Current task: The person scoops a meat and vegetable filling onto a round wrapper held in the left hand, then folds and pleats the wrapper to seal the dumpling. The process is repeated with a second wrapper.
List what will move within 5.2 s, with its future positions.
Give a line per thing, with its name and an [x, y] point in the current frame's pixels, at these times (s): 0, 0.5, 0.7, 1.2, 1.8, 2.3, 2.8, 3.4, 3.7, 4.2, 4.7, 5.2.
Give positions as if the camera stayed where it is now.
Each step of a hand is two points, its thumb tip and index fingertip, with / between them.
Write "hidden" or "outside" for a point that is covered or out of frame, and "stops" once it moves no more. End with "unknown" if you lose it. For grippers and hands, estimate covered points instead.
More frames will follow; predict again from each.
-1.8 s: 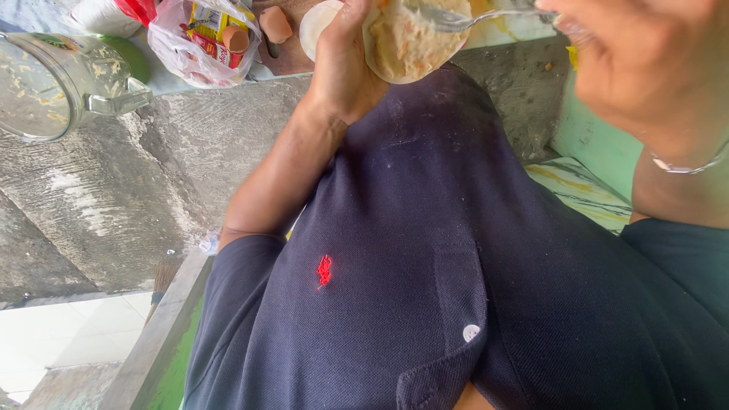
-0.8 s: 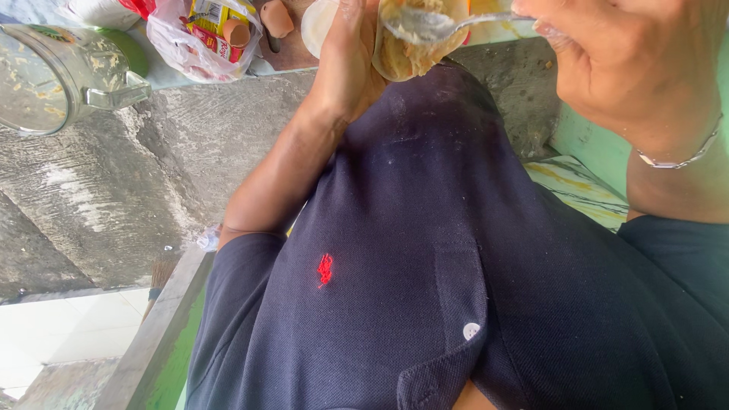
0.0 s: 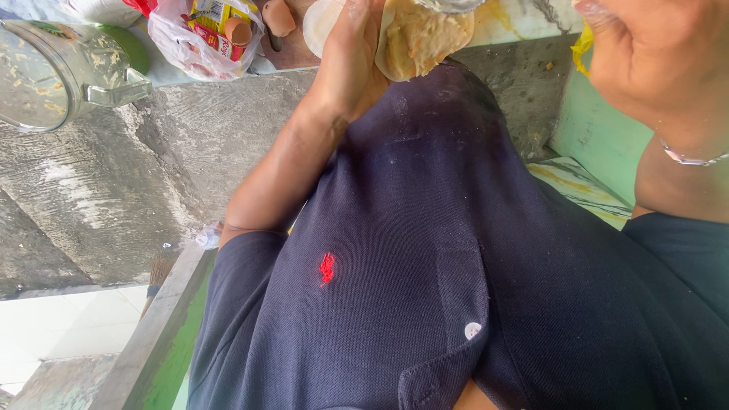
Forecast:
metal spoon: [469, 3] [475, 16] [475, 17] [492, 5] [506, 28] [508, 37] [517, 23] [498, 41] [510, 29] [538, 11] [549, 2] [509, 29]
round dumpling wrapper with filling: [423, 33] [401, 9] [400, 10] [424, 7] [446, 12] [447, 14] [447, 20] [453, 30] [452, 29] [448, 28] stops
right hand: [577, 45]/[543, 30] [554, 44]/[521, 26] [569, 31]/[526, 23] [574, 44]/[543, 15] [555, 62]/[555, 40] [557, 67]/[559, 50] [567, 53]/[571, 32] [544, 60]/[545, 46] [566, 53]/[561, 36] [592, 48]/[589, 25] [597, 49]/[595, 28] [575, 51]/[574, 32]

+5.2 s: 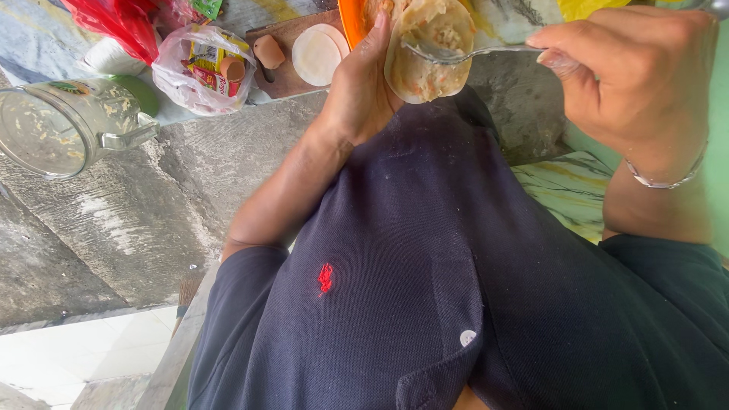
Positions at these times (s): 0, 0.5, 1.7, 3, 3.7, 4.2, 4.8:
metal spoon: [484, 50] [495, 31] [474, 65] [502, 36] outside [499, 44] [491, 35]
round dumpling wrapper with filling: [429, 50] [433, 44] [422, 36] [419, 14] [422, 18] [426, 26] [429, 38]
left hand: [375, 18]/[423, 6] [381, 14]/[432, 3] outside [357, 3]/outside [364, 8]/outside [349, 10]/[418, 2] [360, 14]/[425, 21]
right hand: [551, 64]/[545, 48] [564, 68]/[560, 52] [545, 75]/[541, 59] [587, 66]/[565, 33] [611, 55]/[609, 28] [562, 69]/[568, 40] [546, 83]/[550, 51]

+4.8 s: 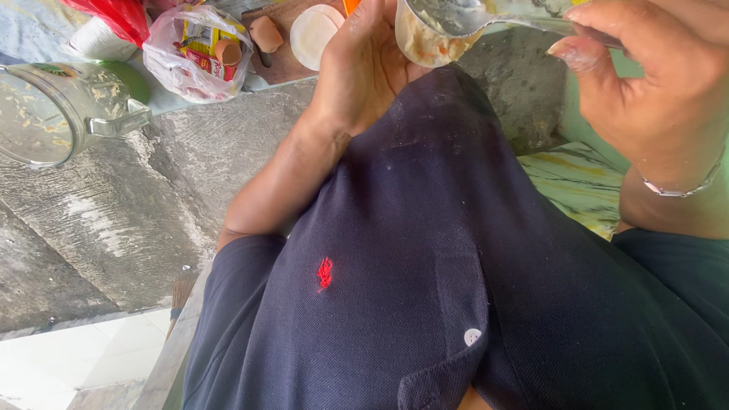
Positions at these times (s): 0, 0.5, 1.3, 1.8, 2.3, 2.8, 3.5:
metal spoon: [505, 19] [521, 11] [531, 8] [516, 21] [504, 10] [555, 5] [570, 22]
round dumpling wrapper with filling: [439, 23] [445, 32] [444, 33] [438, 37] [450, 36] [437, 34] [454, 30]
left hand: outside/[435, 6] [391, 3]/outside [385, 2]/[427, 9] [388, 7]/[432, 8] [396, 21]/[443, 23] [363, 34]/outside [409, 74]/[453, 0]
right hand: [560, 71]/[565, 37] [570, 72]/[582, 37] [575, 76]/[594, 40] [571, 72]/[588, 36] [587, 83]/[601, 50] [602, 68]/[617, 34] [625, 55]/[643, 16]

